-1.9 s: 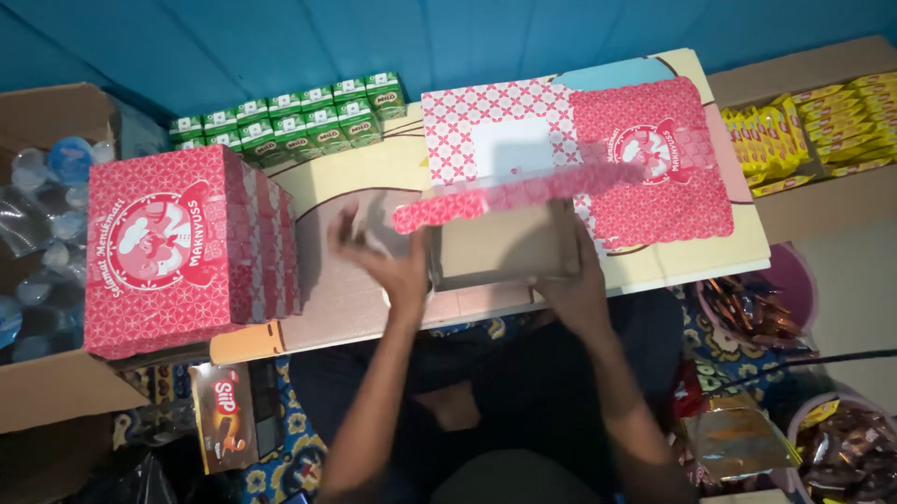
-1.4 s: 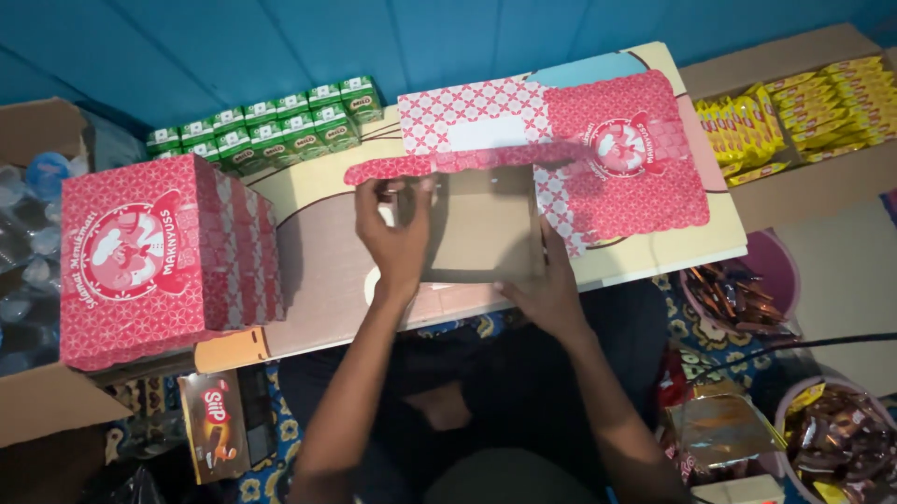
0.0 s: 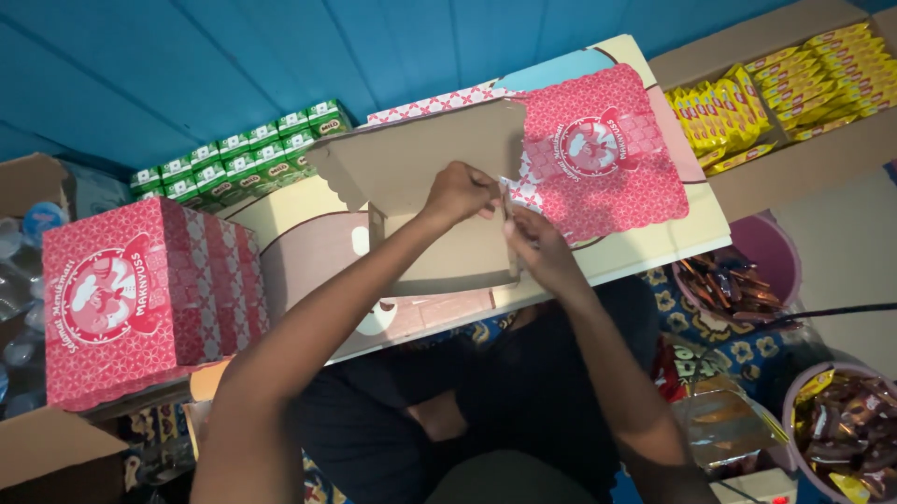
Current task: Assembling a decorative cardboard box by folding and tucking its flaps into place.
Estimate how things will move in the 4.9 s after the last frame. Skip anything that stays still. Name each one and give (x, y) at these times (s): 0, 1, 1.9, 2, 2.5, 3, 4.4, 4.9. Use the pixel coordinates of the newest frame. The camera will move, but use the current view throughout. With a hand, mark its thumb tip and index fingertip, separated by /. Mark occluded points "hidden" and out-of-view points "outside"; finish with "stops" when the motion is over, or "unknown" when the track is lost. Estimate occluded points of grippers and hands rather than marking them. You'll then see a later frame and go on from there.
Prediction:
left hand: (501, 190)/(502, 193) (490, 203)/(494, 196) (491, 203)/(498, 197) (491, 203)/(497, 197) (490, 206)/(496, 201) (491, 206)/(497, 201) (500, 208)/(499, 202) (501, 210)/(502, 203)
right hand: (498, 225)/(508, 204) (512, 201)/(510, 207) (503, 198)/(503, 210) (503, 199)/(503, 210) (502, 202)/(506, 213) (502, 205)/(505, 213) (510, 208)/(513, 208) (514, 212)/(511, 219)

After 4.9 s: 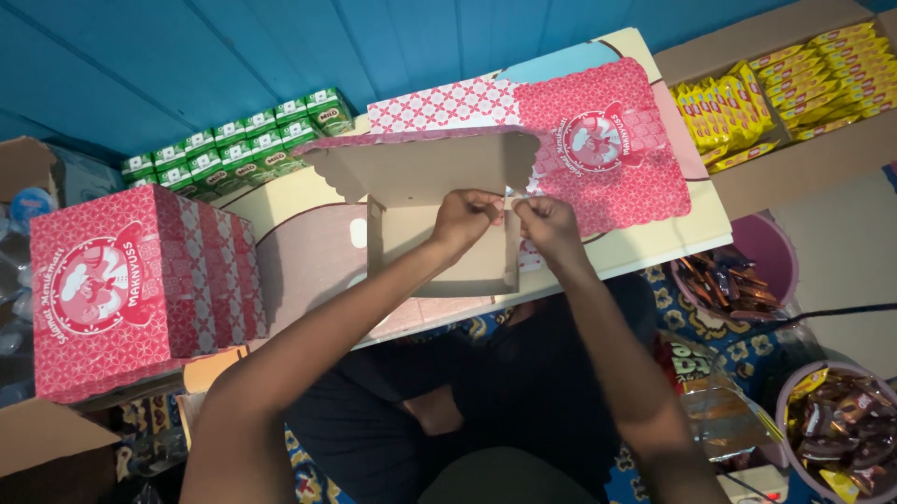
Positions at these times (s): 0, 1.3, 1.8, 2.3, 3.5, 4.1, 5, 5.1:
pink patterned cardboard box with scalloped lid: (432, 207) (437, 235) (436, 194) stops
left hand: (503, 206)/(504, 199) (512, 209)/(507, 202) (496, 201)/(497, 179) (497, 196)/(501, 189) stops

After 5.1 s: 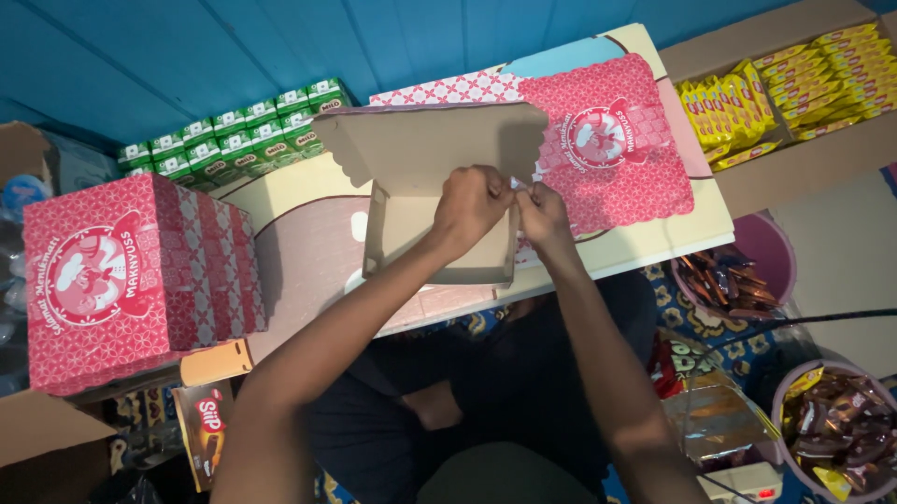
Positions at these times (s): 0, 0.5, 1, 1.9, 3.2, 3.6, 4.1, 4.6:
left hand: (510, 186)/(502, 189) (510, 194)/(502, 193) (501, 198)/(501, 192) (494, 193)/(502, 187) (494, 190)/(502, 182) (502, 203)/(506, 189) stops

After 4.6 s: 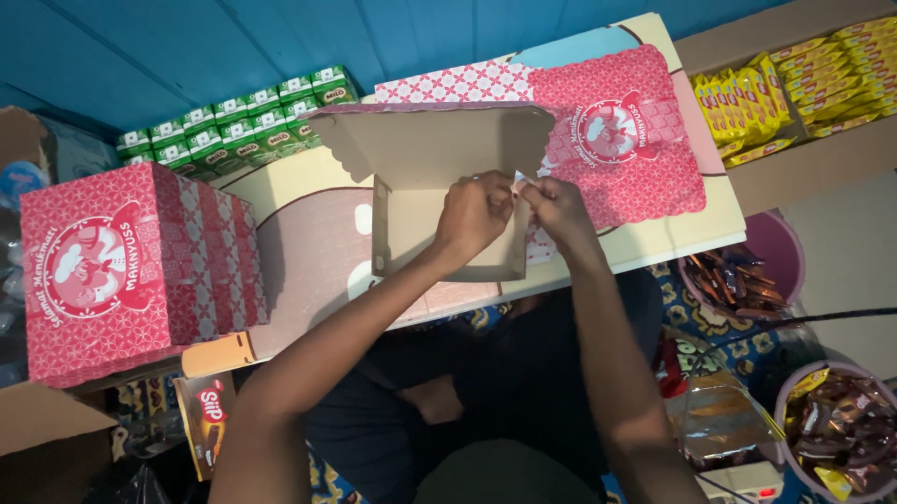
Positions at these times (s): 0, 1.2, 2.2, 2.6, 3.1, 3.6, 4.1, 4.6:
pink patterned cardboard box with scalloped lid: (443, 186) (446, 204) (443, 211) (454, 215) (439, 188) stops
left hand: (509, 198)/(513, 195) (521, 186)/(520, 180) (510, 186)/(510, 182) (407, 226)/(411, 206) (363, 227)/(330, 168) (363, 210)/(322, 166) (357, 210)/(309, 169) (357, 216)/(309, 167)
right hand: (521, 183)/(522, 194) (525, 188)/(532, 182) (501, 194)/(518, 187) (512, 193)/(520, 188) (516, 188)/(516, 177) (509, 188)/(516, 180) stops

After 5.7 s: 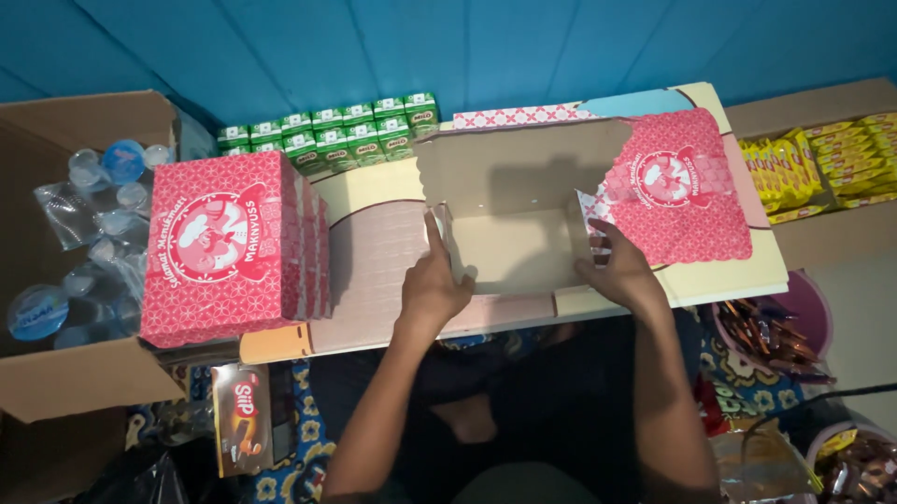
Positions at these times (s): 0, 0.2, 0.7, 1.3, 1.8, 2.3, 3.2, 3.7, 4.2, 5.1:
pink patterned cardboard box with scalloped lid: (517, 207) (514, 209) (526, 238) (537, 249) (558, 268) (578, 246) (552, 215) (543, 210) (549, 212) (549, 217)
left hand: (472, 282)/(426, 216) (468, 285)/(430, 218) (476, 250)/(408, 219) (485, 239)/(487, 220) (492, 264)/(503, 249) (449, 292)/(457, 279) (474, 262)/(461, 241) (467, 261)/(448, 238) (455, 290)/(466, 267) (462, 303)/(469, 299)
right hand: (574, 268)/(593, 224) (573, 273)/(583, 229) (575, 263)/(591, 220) (550, 306)/(613, 294) (543, 296)/(599, 290) (616, 267)/(674, 257) (588, 153)/(639, 132) (553, 169)/(621, 116) (521, 275)/(520, 254) (504, 307)/(492, 300)

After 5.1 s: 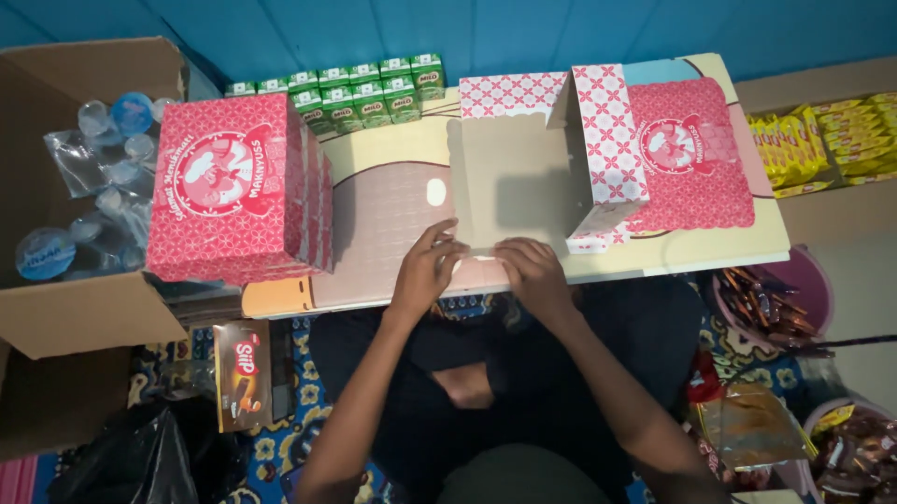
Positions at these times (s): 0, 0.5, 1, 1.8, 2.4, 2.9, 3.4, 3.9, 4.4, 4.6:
pink patterned cardboard box with scalloped lid: (549, 165) (548, 167) (556, 181) (561, 193) (553, 178) (549, 169) (546, 163) stops
left hand: (461, 254)/(468, 251) (467, 251)/(469, 248) (481, 253)/(483, 248) (479, 262)/(483, 239) (466, 259)/(471, 230) (459, 260)/(466, 236) (460, 247)/(461, 239) (474, 237)/(476, 235) (479, 241)/(479, 240) (477, 244)/(478, 242)
right hand: (502, 260)/(491, 252) (494, 265)/(491, 259) (495, 272)/(493, 265) (515, 295)/(507, 254) (514, 272)/(513, 237) (510, 250)/(508, 232) (491, 261)/(491, 242) (495, 261)/(497, 252) (488, 267)/(497, 257) (497, 284)/(494, 273)

